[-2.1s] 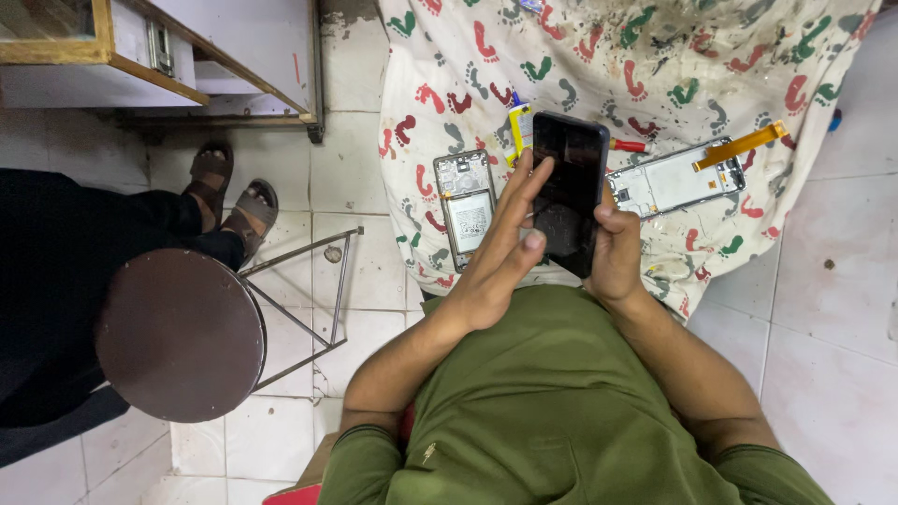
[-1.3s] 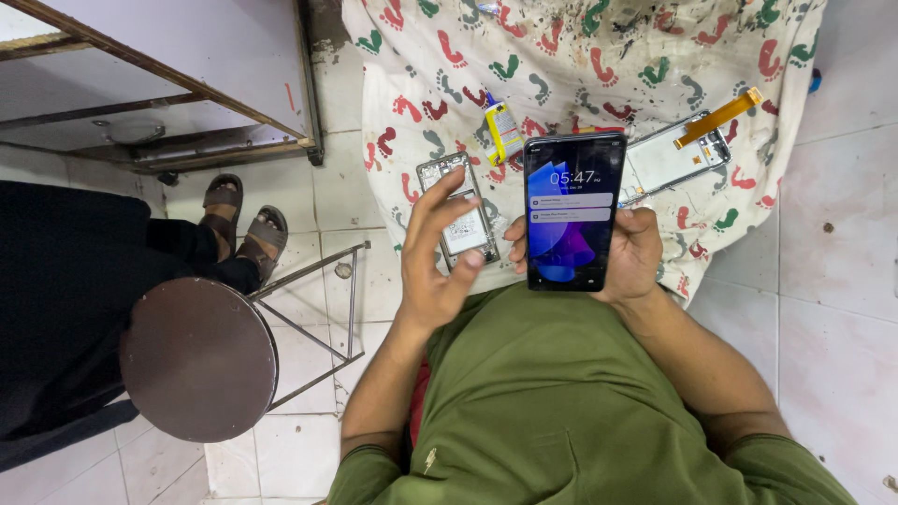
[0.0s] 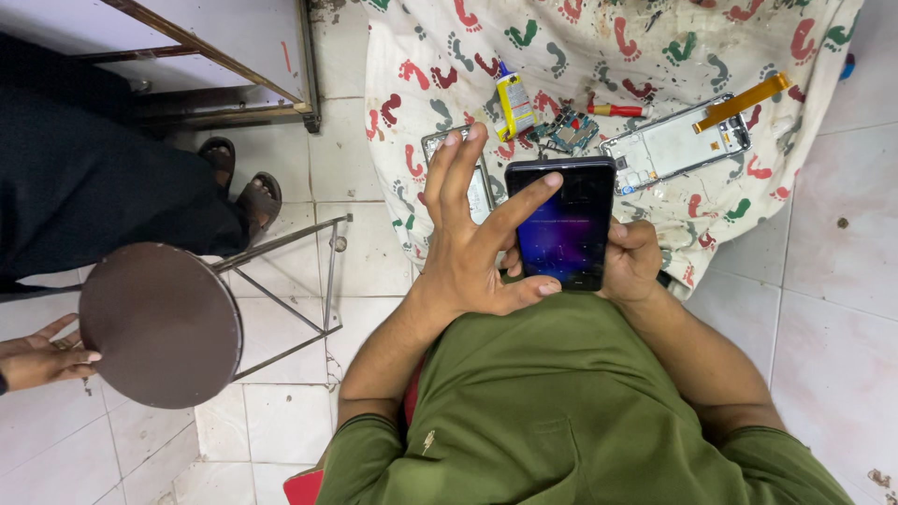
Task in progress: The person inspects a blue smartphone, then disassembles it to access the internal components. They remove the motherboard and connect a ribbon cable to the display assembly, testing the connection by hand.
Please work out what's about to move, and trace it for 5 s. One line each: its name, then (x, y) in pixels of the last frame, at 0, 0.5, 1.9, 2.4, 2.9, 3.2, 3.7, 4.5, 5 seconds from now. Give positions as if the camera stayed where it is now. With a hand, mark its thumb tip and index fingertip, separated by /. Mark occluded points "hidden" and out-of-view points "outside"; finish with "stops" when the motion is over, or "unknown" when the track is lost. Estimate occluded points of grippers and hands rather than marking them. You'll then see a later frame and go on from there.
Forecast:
black smartphone: (561, 224) (565, 207) hidden hidden outside stops
blue smartphone: hidden hidden hidden hidden outside (386, 58) (381, 163) (407, 174) (405, 185)
left hand: (563, 284)/(547, 183) (538, 283)/(533, 202) (485, 177)/(456, 132) (479, 173)/(455, 135) (470, 164)/(444, 127) (401, 167)/(367, 77) (305, 207)/(379, 96) (328, 191)/(418, 104) (318, 200)/(421, 113)

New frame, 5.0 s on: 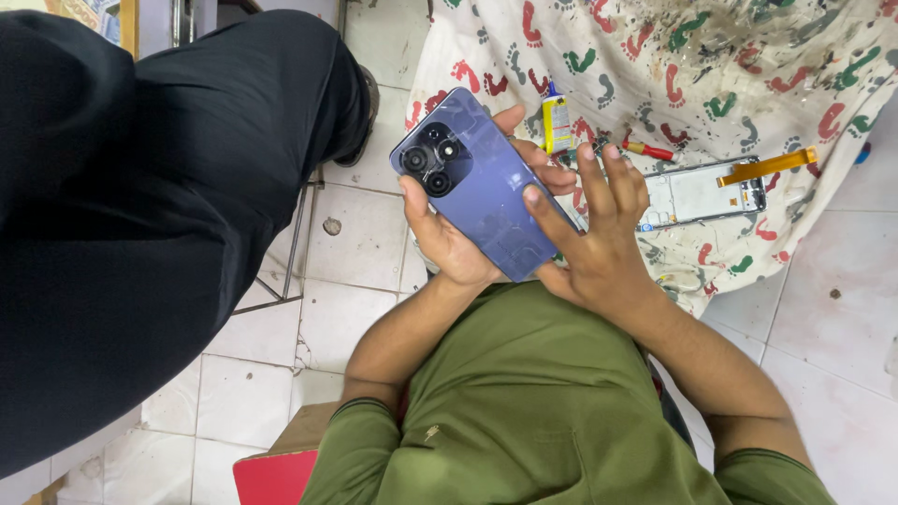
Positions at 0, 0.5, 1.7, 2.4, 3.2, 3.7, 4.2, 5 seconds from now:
blue smartphone: (483, 185) (480, 183) (495, 184) (550, 151) hidden hidden hidden hidden
left hand: (395, 181)/(513, 122) (399, 175)/(512, 123) (419, 177)/(527, 119) (423, 219)/(474, 106) (494, 161)/(517, 127) (476, 146)/(507, 127) (528, 198)/(514, 165) (529, 197)/(506, 163)
right hand: (526, 247)/(527, 193) (518, 242)/(500, 209) (535, 293)/(557, 238) (629, 206)/(624, 175) unknown

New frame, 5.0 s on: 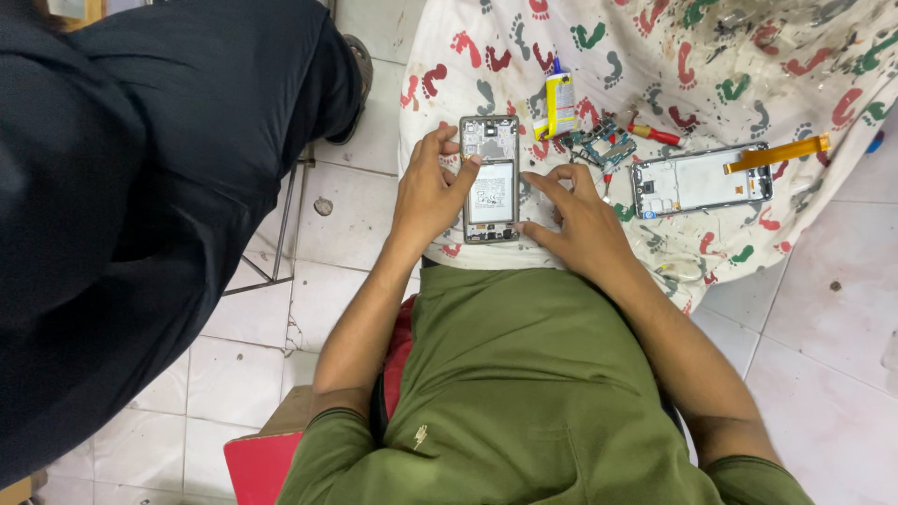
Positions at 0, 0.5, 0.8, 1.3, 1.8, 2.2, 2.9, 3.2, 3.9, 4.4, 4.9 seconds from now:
display assembly with orange ribbon cable: (700, 181) (700, 181) (700, 181) (700, 181) (700, 181) (700, 181) (700, 181) (700, 181) (700, 181) (682, 171) (692, 177)
left hand: (475, 160)/(450, 129) (427, 159)/(416, 130) (434, 158)/(414, 132) (431, 155)/(411, 136) (554, 219)/(557, 151) (588, 304)/(611, 249) (542, 243)/(562, 222) (533, 242)/(546, 228) (343, 143)/(329, 130) (369, 218)/(372, 206) (383, 234)/(374, 220)
right hand: (517, 226)/(524, 166) (621, 183)/(618, 163) (708, 183)/(725, 151) (694, 169)/(700, 159) (660, 204)/(676, 155) (626, 273)/(634, 181) (614, 297)/(623, 166) (578, 296)/(592, 193) (726, 223)/(783, 165) (717, 152)/(753, 133) (745, 159)/(737, 147)

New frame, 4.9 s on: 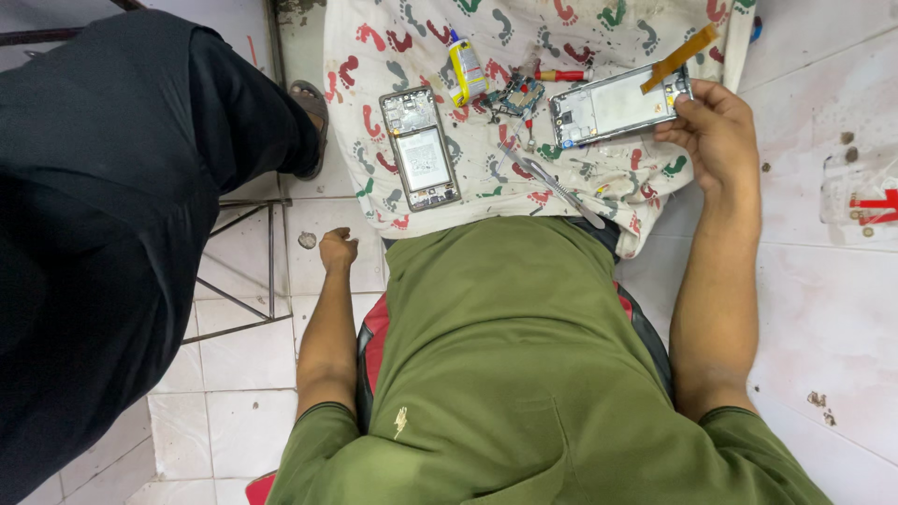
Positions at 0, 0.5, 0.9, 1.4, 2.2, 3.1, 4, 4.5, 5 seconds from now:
display assembly with orange ribbon cable: (620, 107) (475, 130) (402, 178) (404, 185) (462, 201) (466, 208) (470, 209) (467, 211) (474, 200)
blue-green motherboard with wires: (518, 97) (518, 97) (518, 97) (517, 108) (485, 183) (466, 181) (474, 174) (473, 177) (494, 134)
left hand: (361, 222)/(351, 209) (349, 141)/(391, 103) (299, 158)/(393, 109) (317, 150)/(404, 122) (411, 167)/(452, 145) (408, 189)/(448, 149) (418, 195)/(451, 150) (412, 195)/(450, 154) (451, 181)/(428, 149)
right hand: (679, 91)/(671, 81) (537, 181)/(519, 153) (535, 161)/(522, 127) (541, 105)/(550, 104) (520, 178)/(524, 145) (505, 171)/(503, 144) (512, 156)/(508, 136) (515, 164)/(517, 141) (528, 121)/(533, 92)

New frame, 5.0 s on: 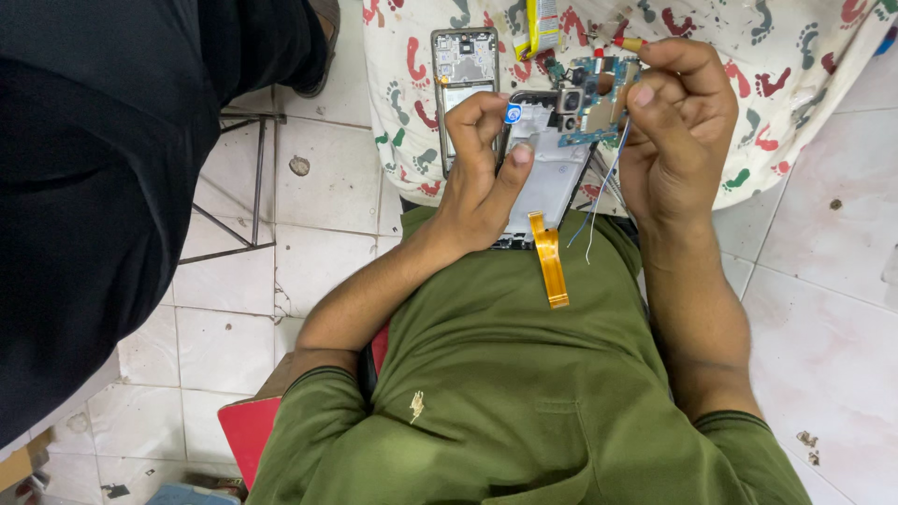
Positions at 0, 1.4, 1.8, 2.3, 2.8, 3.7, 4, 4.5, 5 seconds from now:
display assembly with orange ribbon cable: (542, 174) (540, 172) (537, 173) (535, 173) (548, 161) (452, 90) (432, 88) (451, 96) (524, 147)
left hand: (522, 147)/(500, 98) (518, 117)/(507, 106) (505, 112)/(509, 105) (501, 109)/(510, 111) (518, 133)/(533, 92) (408, 92)/(402, 32) (390, 93)/(385, 39) (406, 104)/(411, 52) (491, 163)/(490, 97)
right hand: (642, 92)/(655, 54) (638, 112)/(651, 85) (638, 112)/(651, 85) (636, 109)/(648, 81) (655, 94)/(669, 62) (616, 120)/(611, 102) (572, 102)/(572, 90) (599, 106)/(595, 93) (567, 149)/(578, 136)

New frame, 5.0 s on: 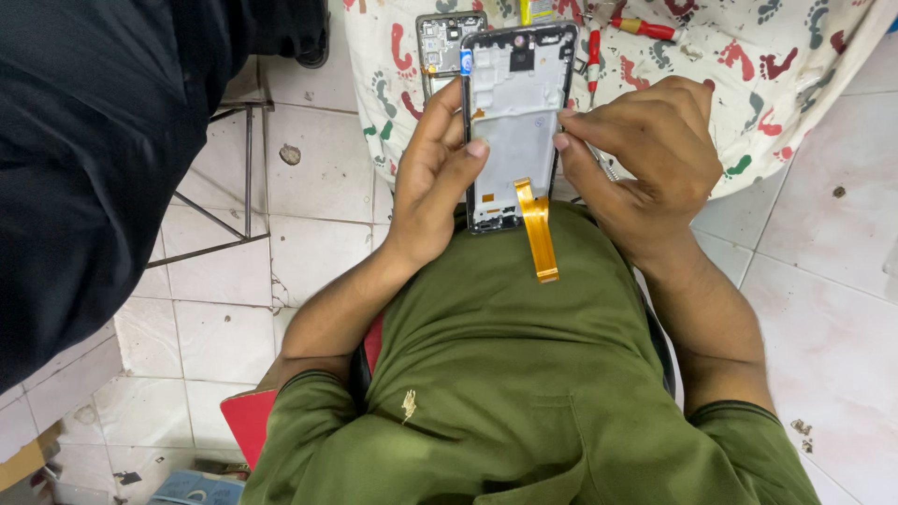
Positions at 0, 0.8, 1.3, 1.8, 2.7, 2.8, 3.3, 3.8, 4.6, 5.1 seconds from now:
display assembly with orange ribbon cable: (515, 129) (534, 144) (540, 146) (545, 148) (547, 155) (549, 155) (553, 157) (553, 158) (510, 120) (533, 146)
blue-green motherboard with wires: hidden hidden hidden hidden hidden hidden hidden hidden (673, 119) (578, 120)
left hand: (479, 147)/(477, 74) (496, 166)/(498, 111) (493, 173)/(501, 113) (507, 179)/(514, 113) (509, 182)/(520, 117) (513, 187)/(527, 123) (506, 179)/(520, 117) (501, 180)/(510, 125) (467, 118)/(479, 69) (508, 132)/(512, 85)
right hand: (560, 131)/(572, 117) (576, 128)/(593, 118) (574, 133)/(596, 123) (572, 132)/(590, 119) (580, 141)/(597, 126) (583, 143)/(597, 128) (602, 143)/(650, 72) (589, 138)/(616, 90) (683, 129)/(697, 103) (608, 120)/(623, 84)

